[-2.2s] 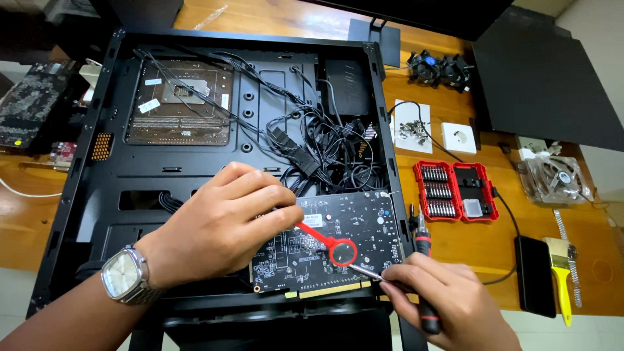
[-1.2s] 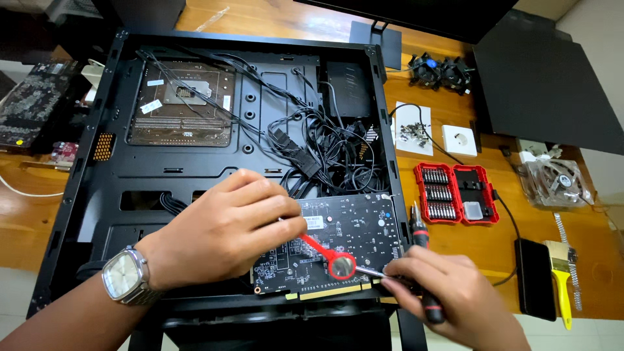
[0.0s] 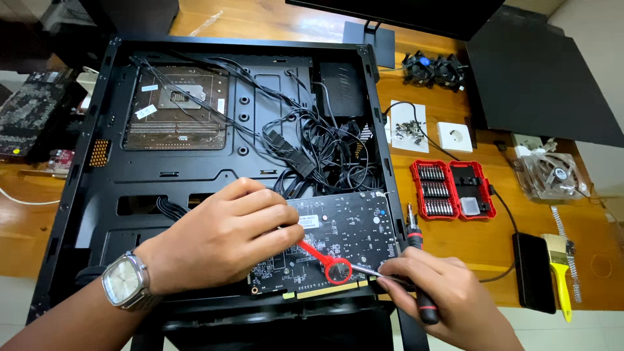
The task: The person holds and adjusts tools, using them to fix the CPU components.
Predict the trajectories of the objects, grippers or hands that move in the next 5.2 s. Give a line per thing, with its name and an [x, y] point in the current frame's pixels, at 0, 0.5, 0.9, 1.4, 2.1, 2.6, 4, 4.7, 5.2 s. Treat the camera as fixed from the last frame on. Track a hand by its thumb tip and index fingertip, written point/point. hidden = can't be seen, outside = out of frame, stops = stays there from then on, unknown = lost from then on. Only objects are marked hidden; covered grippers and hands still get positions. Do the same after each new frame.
red magnifying glass: [325, 260] [325, 262] [322, 264] [324, 262] [324, 268] [323, 262] [324, 248] [324, 230] [323, 247]
red and black screwdriver: [419, 265] [418, 262] [416, 244] [419, 266] [416, 261] [414, 240] [424, 254] [418, 247] [415, 243]
silver metal tweezers: [384, 276] [385, 273] [384, 261] [384, 278] [381, 272] [382, 255] [388, 265] [383, 261] [382, 258]
left hand: [290, 239]/[295, 236] [290, 236]/[295, 237] [289, 237]/[294, 237] [288, 236]/[295, 237] [289, 242]/[293, 240] [289, 238]/[294, 236] [280, 223]/[290, 227] [283, 208]/[287, 209] [283, 216]/[290, 224]
right hand: [383, 289]/[382, 275] [384, 284]/[383, 277] [383, 272]/[384, 263] [381, 292]/[381, 280] [380, 283]/[380, 274] [381, 264]/[383, 259] [387, 277]/[387, 270] [384, 268]/[385, 264] [380, 267]/[382, 261]

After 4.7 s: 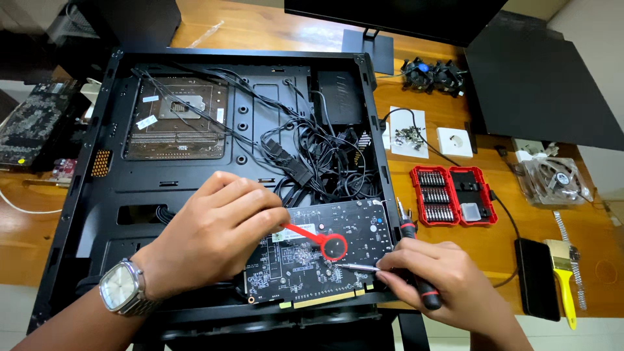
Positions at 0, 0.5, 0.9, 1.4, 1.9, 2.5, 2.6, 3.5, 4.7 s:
red magnifying glass: [320, 240] [318, 257] [318, 256] [317, 257] [319, 257] [320, 258] [320, 259] [322, 250] [323, 255]
red and black screwdriver: [415, 255] [412, 252] [410, 248] [415, 230] [414, 242] [414, 230] [409, 219] [412, 220] [407, 209]
silver metal tweezers: [380, 270] [380, 267] [377, 263] [378, 254] [380, 264] [379, 254] [377, 250] [379, 249] [375, 242]
left hand: [278, 219]/[282, 220] [279, 227]/[286, 234] [278, 229]/[286, 236] [275, 232]/[286, 236] [282, 232]/[288, 237] [281, 233]/[289, 237] [280, 234]/[290, 238] [275, 223]/[285, 228] [275, 228]/[287, 233]
right hand: [381, 277]/[383, 272] [377, 276]/[379, 270] [376, 273]/[376, 266] [378, 264]/[379, 258] [380, 270]/[379, 265] [379, 264]/[379, 259] [378, 257]/[377, 250] [379, 258]/[376, 251] [378, 249]/[372, 242]

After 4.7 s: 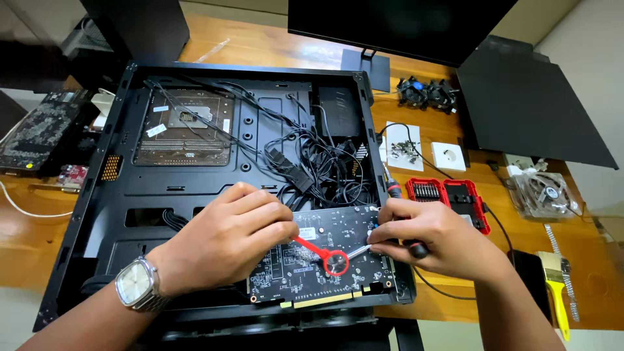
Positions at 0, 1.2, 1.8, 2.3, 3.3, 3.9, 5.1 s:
red and black screwdriver: [403, 214] [381, 193] [401, 208] [384, 191] [419, 239] [406, 206] [496, 238]
silver metal tweezers: [372, 246] [360, 232] [372, 242] [361, 233] [379, 259] [375, 231] [467, 226]
right hand: [375, 252]/[370, 246] [363, 238]/[362, 235] [373, 249]/[371, 244] [365, 239]/[363, 236] [376, 263]/[379, 257] [372, 242]/[375, 235] [543, 227]/[501, 240]

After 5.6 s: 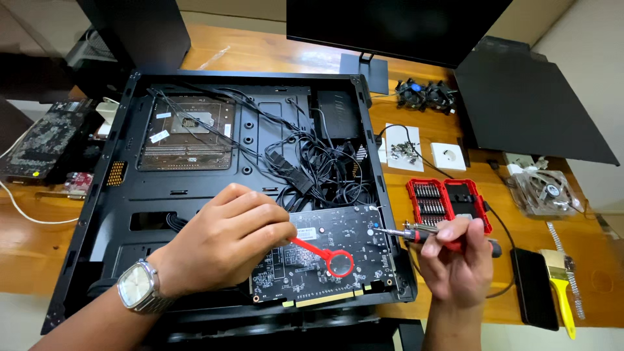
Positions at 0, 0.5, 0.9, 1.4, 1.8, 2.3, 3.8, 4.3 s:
red magnifying glass: [326, 255] [324, 258] [324, 263] [322, 263] [322, 263] [323, 263] [324, 266] [322, 269]
red and black screwdriver: [444, 240] [428, 249] [409, 265] [404, 262] [403, 263] [403, 262] [402, 256] [397, 236]
silver metal tweezers: [424, 236] [426, 238] [417, 241] [413, 240] [412, 240] [412, 240] [409, 232] [402, 213]
left hand: [281, 232]/[289, 232] [279, 233]/[291, 236] [287, 240]/[295, 243] [287, 240]/[294, 242] [288, 242]/[295, 242] [287, 240]/[294, 242] [289, 242]/[294, 243] [287, 247]/[293, 245]
right hand: [479, 225]/[442, 239] [457, 230]/[421, 244] [420, 241]/[395, 249] [396, 250]/[391, 245] [394, 250]/[390, 246] [395, 250]/[391, 244] [392, 248]/[388, 239] [394, 223]/[384, 221]

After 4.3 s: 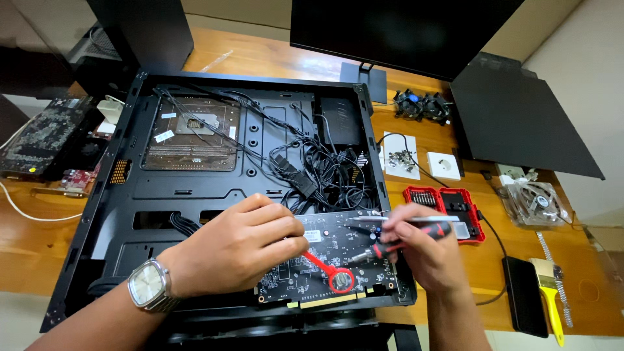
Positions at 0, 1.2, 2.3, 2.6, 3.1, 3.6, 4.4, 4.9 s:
red and black screwdriver: [400, 242] [395, 242] [403, 259] [390, 234] [406, 258] [402, 255] stops
silver metal tweezers: [405, 219] [394, 218] [407, 235] [386, 210] [411, 235] [405, 233] [409, 235] [404, 232]
right hand: [398, 229]/[387, 227] [382, 233]/[374, 228] [394, 245]/[386, 243] [373, 223]/[367, 223] [402, 243]/[390, 242] [393, 243]/[386, 240] [399, 248]/[391, 245] [393, 245]/[384, 242]

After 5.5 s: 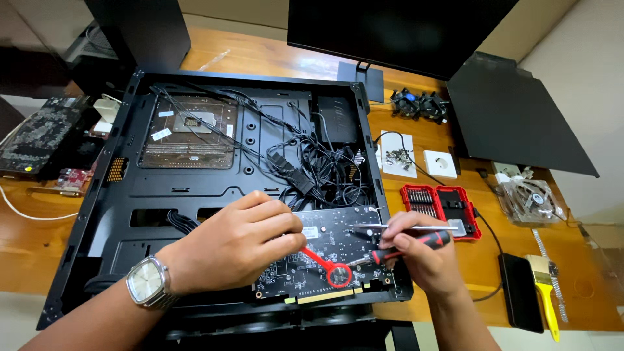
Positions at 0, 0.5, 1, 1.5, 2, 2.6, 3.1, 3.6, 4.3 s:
red and black screwdriver: [399, 250] [397, 253] [394, 243] [395, 245] [395, 247] [385, 231] [395, 246] stops
silver metal tweezers: [404, 227] [401, 230] [395, 219] [398, 222] [397, 224] [381, 206] [398, 222] stops
right hand: [394, 240]/[386, 237] [393, 246]/[384, 238] [384, 236]/[376, 231] [391, 235]/[382, 231] [390, 240]/[380, 233] [372, 219]/[363, 220] [391, 236]/[381, 231] stops

